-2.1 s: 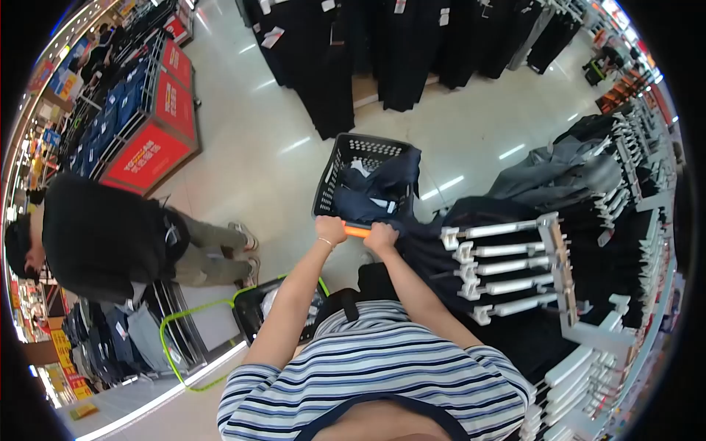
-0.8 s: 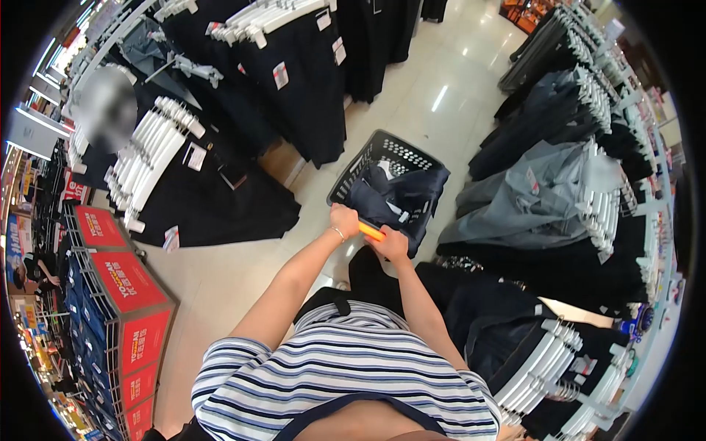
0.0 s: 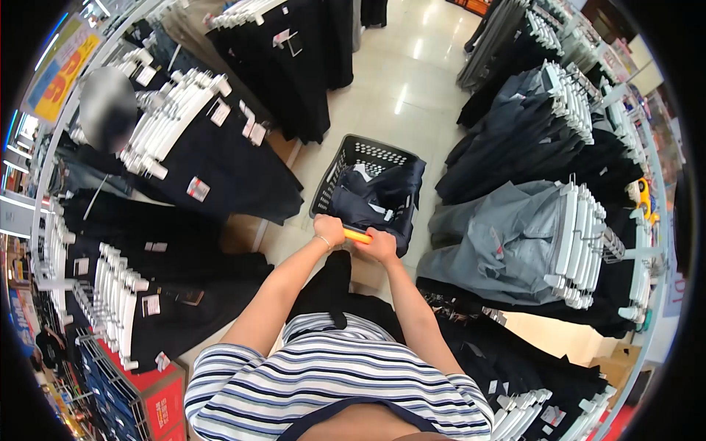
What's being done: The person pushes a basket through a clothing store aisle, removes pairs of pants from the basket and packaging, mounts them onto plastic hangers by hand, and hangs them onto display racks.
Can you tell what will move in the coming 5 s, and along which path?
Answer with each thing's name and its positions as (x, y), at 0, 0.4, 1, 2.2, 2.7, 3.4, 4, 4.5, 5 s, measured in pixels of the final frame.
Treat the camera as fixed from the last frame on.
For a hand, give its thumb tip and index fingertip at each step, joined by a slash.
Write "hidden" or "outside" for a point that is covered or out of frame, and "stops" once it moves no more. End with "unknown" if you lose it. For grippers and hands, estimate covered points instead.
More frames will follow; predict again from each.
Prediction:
black shopping basket with orange handle: (367, 189) (383, 136) (411, 86) (433, 32) (440, 19) (446, 6) outside outside outside
navy pants on white clip hanger: (364, 206) (379, 153) (406, 97) (432, 39) (438, 24) (446, 11) outside outside outside
left hand: (338, 233)/(333, 231) (355, 174)/(350, 173) (381, 110)/(377, 110) (421, 47)/(416, 47) (429, 29)/(425, 29) (437, 14)/(434, 15) (441, 0)/(439, 1) outside outside
right hand: (356, 242)/(370, 239) (374, 181)/(385, 180) (404, 119)/(407, 117) (440, 52)/(443, 53) (446, 35)/(446, 37) (453, 18)/(454, 20) (455, 5)/(455, 6) outside outside

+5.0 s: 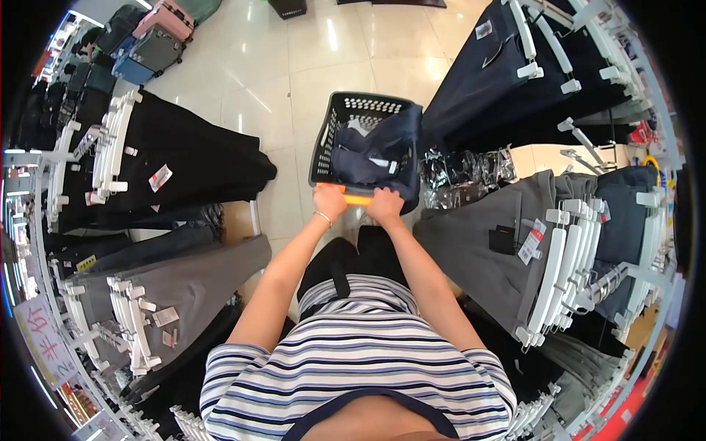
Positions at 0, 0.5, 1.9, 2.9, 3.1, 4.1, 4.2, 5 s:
black shopping basket with orange handle: (366, 146) (379, 93) (452, 25) (432, 31) (416, 30) (363, 27) (359, 30) (339, 77)
navy pants on white clip hanger: (364, 164) (375, 117) (439, 46) (421, 53) (406, 53) (352, 40) (350, 41) (338, 83)
left hand: (338, 198)/(333, 197) (346, 137)/(340, 135) (405, 20)/(403, 18) (397, 11)/(398, 9) (380, 5)/(383, 3) outside outside (356, 24)/(360, 26)
right hand: (374, 203)/(377, 195) (378, 144)/(383, 138) (416, 33)/(421, 38) (396, 24)/(401, 29) (375, 18)/(379, 22) (317, 2)/(319, 7) (316, 3)/(318, 7) (325, 28)/(323, 34)

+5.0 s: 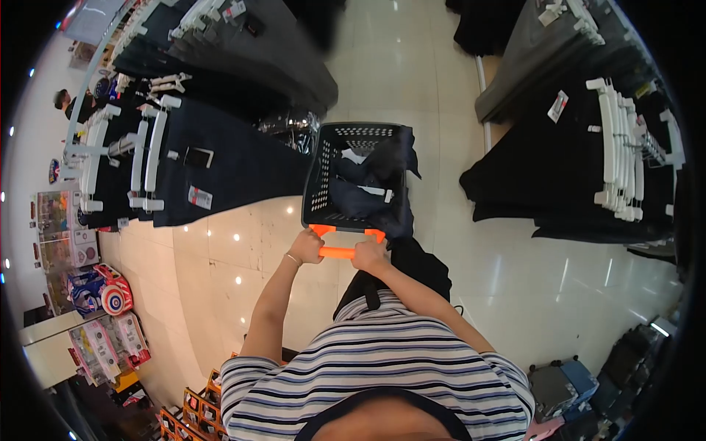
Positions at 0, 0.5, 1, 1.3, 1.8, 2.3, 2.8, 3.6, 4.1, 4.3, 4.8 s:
black shopping basket with orange handle: (356, 180) (361, 132) (379, 85) (389, 65) (397, 42) (398, 24) (394, 23) (394, 25) (395, 25) (394, 24) (389, 18)
navy pants on white clip hanger: (364, 200) (371, 143) (381, 86) (392, 62) (401, 32) (390, 11) (390, 28) (390, 28) (398, 42) (399, 41) outside
navy pants on white clip hanger: hidden hidden hidden hidden hidden outside (416, 11) stops
left hand: (320, 255)/(316, 249) (325, 178)/(321, 173) (333, 98)/(329, 94) (351, 63)/(349, 60) (373, 32)/(370, 31) (381, 8)/(380, 7) (382, 3)/(378, 1) (382, 5)/(379, 2) (383, 4)/(380, 2) (382, 5)/(379, 2) outside/(383, 1)
right hand: (357, 259)/(362, 255) (361, 184)/(365, 182) (364, 109)/(370, 110) (382, 74)/(388, 76) (404, 35)/(407, 37) (402, 2)/(410, 9) (381, 17)/(384, 15) (395, 25)/(392, 16) (415, 37)/(416, 37) (416, 36)/(417, 36) outside

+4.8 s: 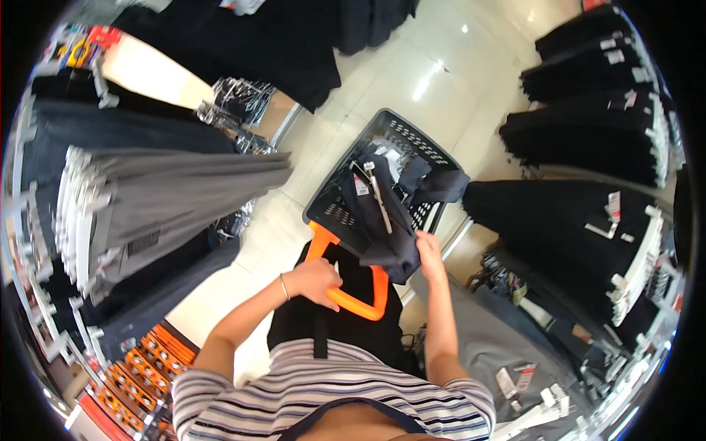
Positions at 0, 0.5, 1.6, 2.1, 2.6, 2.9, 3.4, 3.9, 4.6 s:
navy pants on white clip hanger: (384, 220) (371, 308) (277, 346) (186, 380) (194, 394) (196, 393) (151, 363) (135, 345) (145, 309)
left hand: (335, 304)/(327, 287) (423, 235)/(426, 236) (213, 426)/(223, 359) (157, 417)/(143, 401) (166, 427)/(154, 417) (170, 423)/(162, 415) (144, 409)/(142, 405) (122, 387)/(120, 382) (122, 353)/(121, 345)
right hand: (418, 238)/(411, 235) (358, 400)/(361, 398) (285, 391)/(264, 365) (210, 436)/(177, 436) (184, 403)/(172, 373) (172, 405)/(165, 386) (113, 372)/(110, 365) (103, 363)/(101, 358) (123, 326)/(123, 321)

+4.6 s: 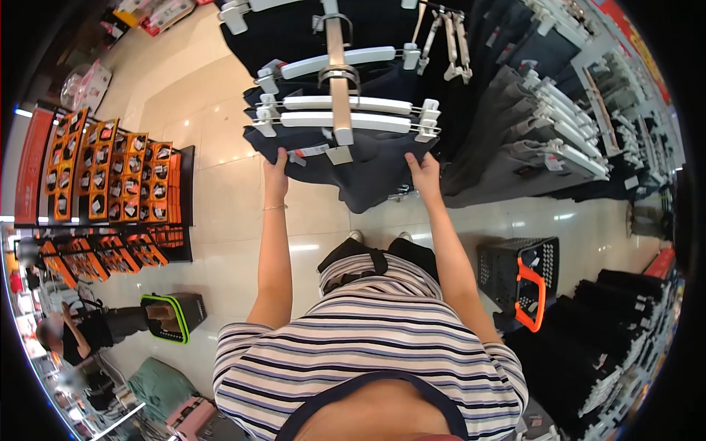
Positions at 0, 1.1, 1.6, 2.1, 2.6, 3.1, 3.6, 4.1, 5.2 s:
black shopping basket with orange handle: (518, 276) (530, 271) (515, 291) (495, 313) (511, 327) (463, 324) stops
navy pants on white clip hanger: (351, 160) (337, 152) stops
navy pants on white clip hanger: hidden (531, 267) (496, 284) (453, 304) (442, 311) (430, 312) (433, 317) (458, 354) (415, 239)
left hand: (279, 147)/(284, 141) (351, 179)/(354, 180) (364, 165)/(364, 167) (371, 170)/(371, 172) (377, 178)/(375, 178) (378, 182)/(374, 182) (385, 233)/(383, 234) (455, 283)/(451, 283) unknown
right hand: (406, 153)/(407, 150) (533, 287)/(541, 291) (468, 305)/(470, 312) (424, 357)/(431, 362) (401, 384)/(410, 384) (440, 291)/(441, 292) (439, 294)/(437, 299) (496, 380)/(489, 389) (532, 316)/(540, 319)

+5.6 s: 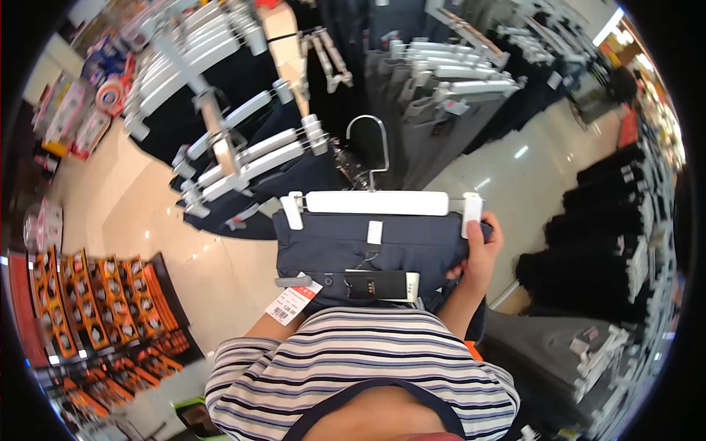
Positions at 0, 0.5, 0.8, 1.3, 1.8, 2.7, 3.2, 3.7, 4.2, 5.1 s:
navy pants on white clip hanger: (373, 259) (334, 267) (319, 240) (301, 218) (273, 241) (295, 221) (286, 208) stops
right hand: (472, 220)/(471, 221) (388, 197)/(389, 188) (357, 169)/(358, 164) (332, 175)/(338, 161) (270, 259)/(265, 268) (338, 179)/(344, 159) (314, 151)/(321, 151) (330, 187)/(338, 193) (394, 247)/(391, 245) (415, 259)/(416, 266)

